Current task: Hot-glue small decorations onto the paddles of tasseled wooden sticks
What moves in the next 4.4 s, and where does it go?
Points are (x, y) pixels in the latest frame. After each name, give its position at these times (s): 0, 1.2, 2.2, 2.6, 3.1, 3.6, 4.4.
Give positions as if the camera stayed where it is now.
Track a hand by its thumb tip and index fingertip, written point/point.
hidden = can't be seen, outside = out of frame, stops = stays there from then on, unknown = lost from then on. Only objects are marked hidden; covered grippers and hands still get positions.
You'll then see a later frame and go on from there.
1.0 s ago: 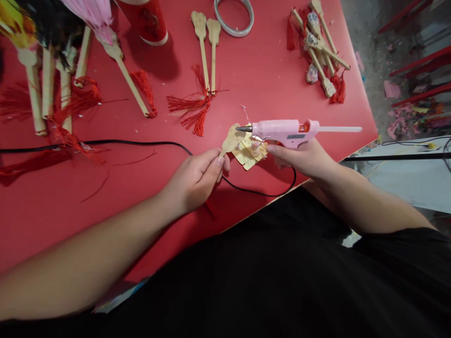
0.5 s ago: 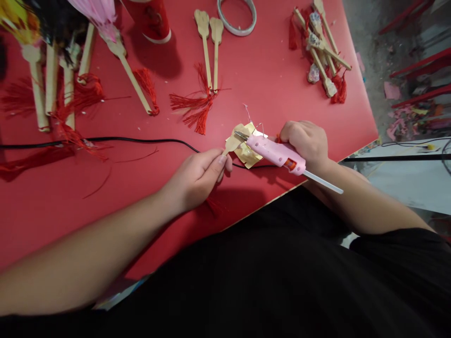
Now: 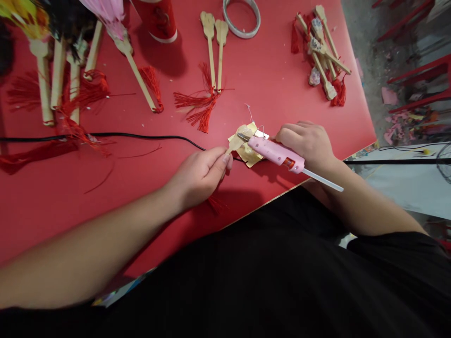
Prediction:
pink hot glue gun: (273, 152) (293, 150) (293, 134) (292, 117) (285, 116) (228, 152) (216, 157)
wooden paddle stick with red tassel: (232, 146) (241, 161) (242, 177) (223, 68) (188, 112) (200, 154) (180, 134)
glue-stained yellow paper: (249, 152) (249, 152) (225, 160) (237, 130) stops
small metal blade: (260, 134) (260, 134) (260, 134) (260, 134) (260, 134) (248, 136) (231, 139)
left hand: (230, 155)/(226, 174) (235, 172)/(226, 181) (234, 186)/(217, 195) (227, 94)/(210, 118) (215, 115)/(204, 132) (247, 165)/(213, 166) (216, 160)/(190, 149)
right hand: (272, 141)/(279, 147) (278, 149)/(295, 145) (276, 135)/(291, 135) (278, 123)/(296, 123) (276, 131)/(290, 126) (241, 148)/(238, 142) (234, 145)/(240, 137)

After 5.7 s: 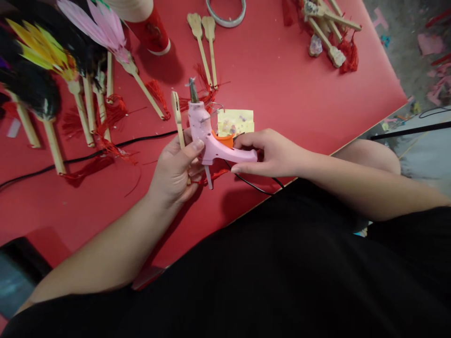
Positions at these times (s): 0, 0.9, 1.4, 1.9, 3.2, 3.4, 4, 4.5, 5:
pink hot glue gun: (205, 137) hidden hidden hidden (229, 148) (230, 150) (231, 150) (234, 151) (235, 153)
wooden paddle stick with red tassel: (180, 129) hidden hidden hidden (213, 144) (215, 144) (215, 145) (214, 147) (215, 150)
small metal blade: hidden hidden (241, 120) (265, 99) (259, 96) (246, 108) (271, 67) (255, 95) (259, 90)
right hand: (228, 173)/(241, 160) (238, 138)/(235, 143) (239, 127)/(242, 126) (250, 108)/(265, 105) (243, 107)/(263, 99) (237, 116)/(257, 108) (262, 77)/(273, 83) (243, 103)/(263, 101) (262, 97)/(264, 102)

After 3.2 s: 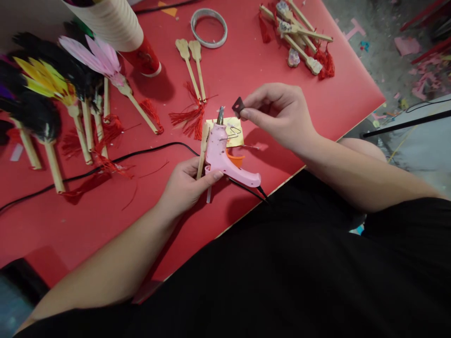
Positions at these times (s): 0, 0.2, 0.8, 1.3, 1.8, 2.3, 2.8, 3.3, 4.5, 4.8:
pink hot glue gun: (219, 156) (219, 157) (221, 158) (224, 158) (225, 160) (208, 149) (213, 150) (247, 121) (246, 156) (247, 154)
wooden paddle stick with red tassel: (203, 153) (204, 153) (205, 154) (205, 156) (206, 159) (191, 148) (196, 152) (191, 148) (201, 157) (202, 157)
small metal blade: (239, 107) (228, 119) (246, 81) (235, 107) (240, 101) (233, 129) stops
left hand: (228, 170)/(219, 174) (230, 170)/(222, 175) (234, 175)/(222, 178) (237, 177)/(222, 172) (236, 177)/(220, 176) (217, 164)/(207, 166) (222, 163)/(216, 164) (194, 152)/(209, 166) (204, 159)/(205, 184) (205, 159)/(205, 184)
right hand: (227, 117)/(246, 108) (222, 125)/(240, 117) (241, 90)/(252, 94) (227, 114)/(245, 110) (246, 107)/(247, 111) (230, 136)/(240, 130) (230, 172)/(234, 149) (246, 156)/(244, 143) (242, 173)/(251, 165) (241, 169)/(251, 162)

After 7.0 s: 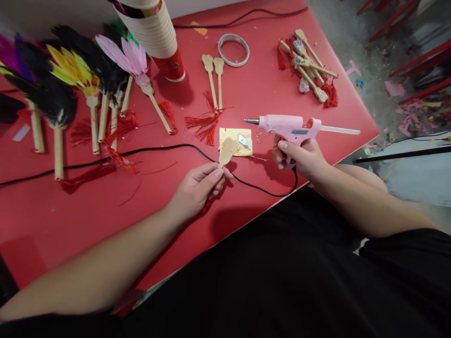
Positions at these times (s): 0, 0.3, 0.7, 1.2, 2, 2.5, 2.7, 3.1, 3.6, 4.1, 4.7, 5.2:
pink hot glue gun: (288, 128) (265, 152) (260, 164) (261, 163) (268, 156) (269, 161) (261, 170) (261, 168) (264, 161) (281, 132) (276, 140) (213, 153)
wooden paddle stick with red tassel: (223, 161) (223, 159) (222, 160) (223, 162) (224, 161) (222, 161) (222, 162) (223, 163) (223, 164) (223, 161) (223, 160) (200, 165)
left hand: (230, 169)/(230, 179) (231, 167)/(232, 179) (229, 166)/(232, 178) (231, 168)/(231, 182) (231, 168)/(231, 182) (231, 166)/(230, 181) (232, 166)/(229, 182) (232, 167)/(231, 182) (230, 166)/(230, 183) (231, 166)/(232, 179) (230, 166)/(229, 181) (229, 173)/(210, 173)
right hand: (274, 142)/(276, 150) (249, 168)/(265, 173) (256, 168)/(254, 166) (262, 167)/(255, 162) (259, 161)/(262, 159) (260, 163)/(261, 163) (259, 167)/(255, 166) (260, 164)/(257, 165) (266, 160)/(259, 158) (255, 150)/(268, 156) (258, 156)/(267, 161) (234, 174)/(217, 146)

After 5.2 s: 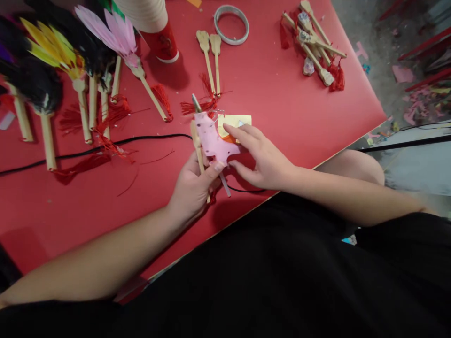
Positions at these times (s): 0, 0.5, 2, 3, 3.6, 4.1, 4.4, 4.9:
pink hot glue gun: (212, 140) hidden (251, 119) hidden (267, 134) stops
wooden paddle stick with red tassel: (199, 153) hidden (196, 125) hidden (216, 115) (242, 86) stops
small metal blade: (243, 123) (244, 127) (250, 117) (293, 81) (305, 115) (299, 110) (289, 108) (283, 114)
right hand: (235, 163)/(217, 133) (246, 131)/(246, 127) (250, 124)/(248, 123) (280, 94)/(293, 90) (286, 130)/(299, 122) (276, 128)/(292, 116) (262, 126)/(274, 123) (260, 130)/(273, 124)

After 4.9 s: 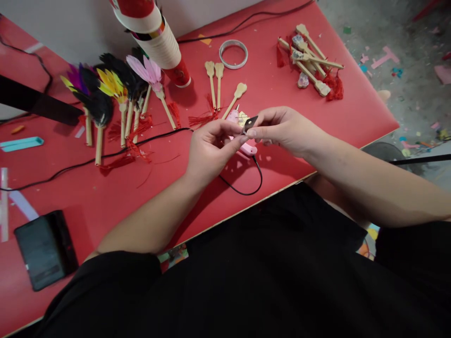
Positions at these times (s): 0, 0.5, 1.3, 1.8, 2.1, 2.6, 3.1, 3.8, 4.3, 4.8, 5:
small metal blade: (249, 124) (245, 125) (241, 130) (241, 130) (240, 127) (244, 125) (245, 124) (252, 120) (245, 127) (244, 125) (256, 112)
left hand: (254, 135)/(238, 135) (257, 136)/(236, 126) (248, 130)/(239, 134) (242, 127)/(239, 132) (241, 128)/(236, 131) (232, 120)/(231, 122) (243, 133)/(237, 129) (234, 120)/(218, 114) (241, 132)/(234, 133) (230, 117)/(220, 128) (224, 108)/(217, 118)
right hand: (236, 138)/(254, 133) (233, 139)/(254, 134) (239, 140)/(254, 142) (242, 134)/(244, 135) (238, 134)/(240, 135) (237, 131)/(253, 136) (233, 135)/(253, 135) (237, 126)/(261, 130) (235, 136)/(253, 139) (237, 127)/(254, 133) (245, 115)/(262, 119)

